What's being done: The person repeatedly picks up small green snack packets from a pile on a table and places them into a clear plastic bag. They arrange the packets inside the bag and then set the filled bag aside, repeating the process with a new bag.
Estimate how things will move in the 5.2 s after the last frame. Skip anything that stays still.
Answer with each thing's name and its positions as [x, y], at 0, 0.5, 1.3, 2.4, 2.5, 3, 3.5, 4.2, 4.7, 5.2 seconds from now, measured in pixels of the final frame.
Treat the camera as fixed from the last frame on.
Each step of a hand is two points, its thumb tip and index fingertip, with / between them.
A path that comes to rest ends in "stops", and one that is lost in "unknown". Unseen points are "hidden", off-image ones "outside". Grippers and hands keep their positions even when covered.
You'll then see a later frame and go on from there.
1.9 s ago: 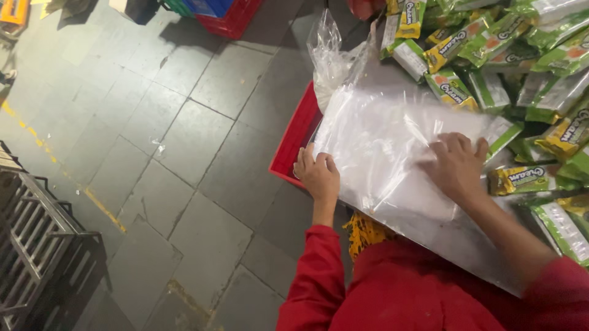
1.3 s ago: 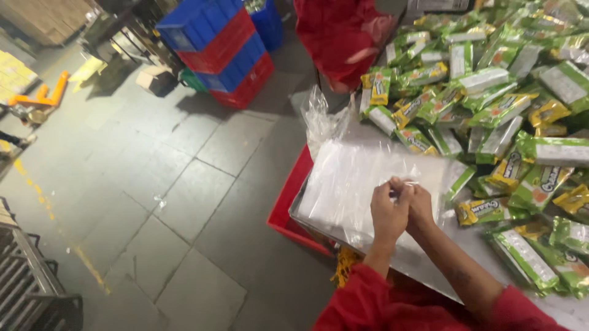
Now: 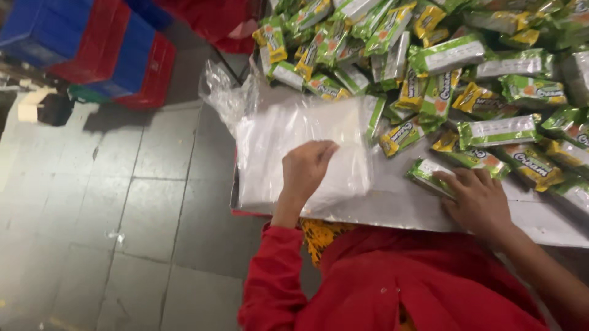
clear plastic bag: [308, 147] [296, 169] [291, 167] [304, 155] [301, 156] [297, 158] [309, 164] [294, 168] [307, 152] [354, 134]
bunch of green snack packets: hidden hidden hidden hidden [432, 70] [431, 77] [440, 165] [372, 190] [362, 157] [368, 125]
left hand: [334, 152]/[332, 149] [247, 153]/[263, 151] [247, 140]/[247, 137] [302, 183]/[298, 178] [303, 185]/[296, 180] [306, 183]/[302, 169] [339, 178]/[336, 165] [335, 183]/[333, 168] [366, 178]/[375, 168] [478, 199]/[488, 188]
right hand: [446, 203]/[437, 176] [384, 194]/[390, 152] [319, 187]/[312, 164] [437, 123]/[455, 105] [445, 97]/[438, 64] [423, 103]/[434, 65] [429, 182]/[439, 139] [371, 201]/[358, 179] [371, 178]/[363, 158] outside

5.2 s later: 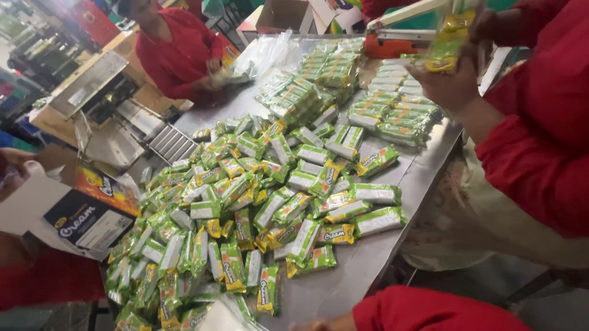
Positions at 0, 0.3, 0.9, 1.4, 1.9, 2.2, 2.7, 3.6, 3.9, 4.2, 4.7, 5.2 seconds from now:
clear plastic bag: outside [249, 317] outside outside outside outside outside outside outside outside outside outside
bunch of green snack packets: [257, 312] [247, 297] outside outside outside outside outside outside outside outside outside outside
bunch of green snack packets: hidden hidden [301, 295] [301, 295] [301, 295] [299, 308] [280, 275] outside outside outside outside outside
left hand: [341, 298]/[339, 283] [369, 290]/[367, 274] [324, 291]/[323, 287] outside outside outside outside outside outside outside outside outside
right hand: [354, 132]/[356, 126] [348, 130]/[353, 120] outside/[242, 316] outside outside [313, 309]/[287, 304] [293, 278]/[265, 271] outside outside outside outside outside

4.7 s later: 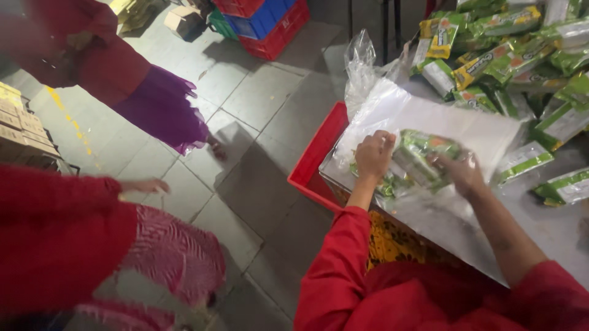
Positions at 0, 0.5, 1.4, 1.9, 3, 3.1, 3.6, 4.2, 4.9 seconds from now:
clear plastic bag: [410, 170] [406, 176] [380, 177] [361, 173] [379, 161] [375, 163] [372, 176] [360, 161] [385, 164]
bunch of green snack packets: [377, 177] [385, 188] [361, 184] [332, 175] [348, 169] [348, 169] [348, 169] [348, 169] [361, 173]
bunch of green snack packets: [425, 158] [425, 169] [385, 157] [359, 147] [372, 145] [372, 145] [372, 145] [372, 145] [381, 143]
bunch of green snack packets: hidden hidden hidden outside [544, 198] [531, 155] [583, 205] [431, 203] [399, 174]
left hand: [393, 137]/[389, 139] [401, 148]/[398, 145] [473, 202]/[471, 200] [377, 155]/[365, 137] [405, 189]/[405, 175] [402, 194]/[402, 180] [405, 212]/[402, 199] [392, 196]/[390, 178] [462, 174]/[471, 164]
right hand: [430, 160]/[434, 144] [433, 187]/[433, 162] [394, 185]/[399, 164] [553, 211]/[532, 186] [538, 223]/[540, 191] [540, 181]/[540, 146] [559, 259]/[565, 223] [443, 215]/[429, 188] [413, 173]/[410, 170]

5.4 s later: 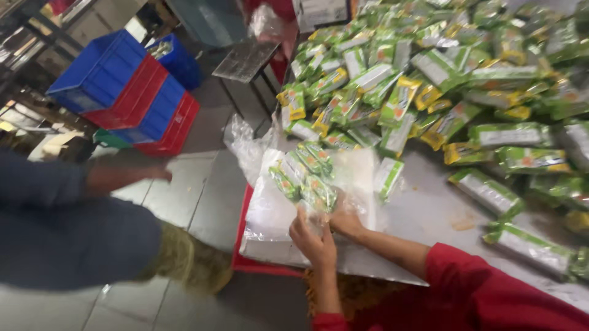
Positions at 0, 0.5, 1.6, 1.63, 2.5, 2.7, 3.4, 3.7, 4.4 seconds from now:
clear plastic bag: [313, 184] [320, 210] [307, 190] [307, 189] [302, 194] [303, 190] [302, 194] [297, 206] [296, 201]
bunch of green snack packets: [288, 177] [294, 199] [286, 173] [288, 176] [281, 183] [284, 180] [281, 187] [273, 197] [270, 194]
bunch of green snack packets: [314, 160] [317, 183] [312, 165] [315, 165] [308, 170] [312, 167] [306, 169] [300, 178] [296, 176]
bunch of green snack packets: [318, 194] [321, 227] [315, 214] [314, 212] [307, 214] [308, 211] [303, 217] [295, 232] [291, 226]
bunch of green snack packets: hidden hidden [447, 178] [449, 176] [395, 253] [364, 222] [348, 198] [342, 220] [336, 215]
left hand: [323, 213]/[311, 202] [319, 237]/[319, 223] [334, 213]/[323, 198] [334, 214]/[324, 198] [328, 211]/[320, 199] [331, 212]/[324, 199] [328, 208]/[324, 198] [325, 205]/[323, 201] [333, 211]/[332, 204]
right hand: [324, 211]/[338, 190] [332, 249]/[328, 212] [444, 208]/[440, 180] [444, 208]/[442, 182] [398, 263]/[388, 224] [364, 239]/[363, 211] [352, 214]/[356, 192] [347, 246]/[346, 206] [342, 238]/[347, 202]

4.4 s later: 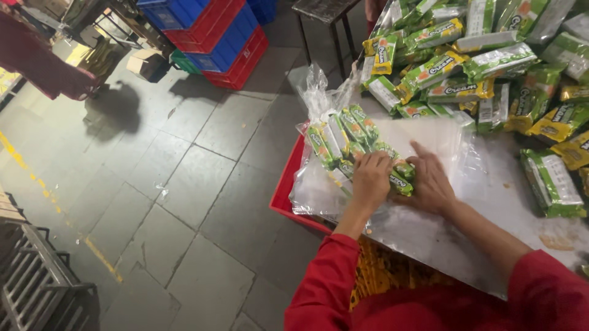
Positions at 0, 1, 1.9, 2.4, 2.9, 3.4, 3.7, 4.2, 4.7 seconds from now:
clear plastic bag: [354, 152] [353, 151] [336, 161] [340, 157] [351, 151] [370, 143] [369, 149] [368, 130] [394, 168]
bunch of green snack packets: [329, 141] [323, 141] [320, 136] [324, 131] [336, 124] [350, 116] [353, 125] [360, 106] hidden
bunch of green snack packets: [359, 126] [356, 125] [351, 134] [358, 131] [369, 121] [384, 113] [386, 124] [390, 112] hidden
bunch of green snack packets: [346, 175] [343, 174] [317, 179] [317, 171] [328, 164] [351, 159] [348, 167] [352, 145] hidden
bunch of green snack packets: [396, 173] [390, 163] [352, 179] [352, 173] [360, 168] [384, 154] [384, 162] [378, 145] hidden
left hand: [393, 167]/[393, 161] [406, 177]/[396, 147] [361, 203]/[345, 194] [362, 195]/[335, 190] [361, 188]/[343, 184] [388, 178]/[370, 175] [385, 182]/[371, 171] [357, 168]/[341, 152] [357, 133]/[359, 127]
right hand: [395, 197]/[411, 161] [403, 181]/[402, 147] [369, 190]/[370, 187] [369, 193]/[368, 190] [376, 183]/[375, 180] [412, 161]/[412, 158] [405, 188]/[404, 188] [385, 167]/[383, 163] [456, 167]/[460, 142]

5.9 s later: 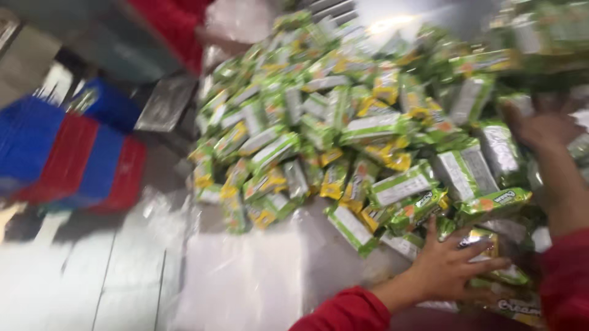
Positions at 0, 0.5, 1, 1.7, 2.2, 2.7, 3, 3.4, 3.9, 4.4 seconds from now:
clear plastic bag: [244, 280] [244, 280] [266, 303] [254, 316] outside [260, 291] [258, 290] [262, 290] [318, 253] [376, 200]
left hand: [489, 299]/[502, 262] [407, 242]/[403, 219] [304, 319]/[272, 298] outside outside outside [194, 325]/[201, 323] [226, 278]/[229, 279] [212, 236]/[207, 226] [263, 322]/[234, 280]
right hand: [497, 111]/[533, 92] [472, 182]/[479, 149] [406, 330]/[421, 284] [312, 280]/[324, 261] [274, 303]/[285, 274] [308, 288]/[293, 227] [323, 244]/[324, 221] [313, 246]/[311, 222] [372, 222]/[370, 223] [429, 201]/[441, 206]

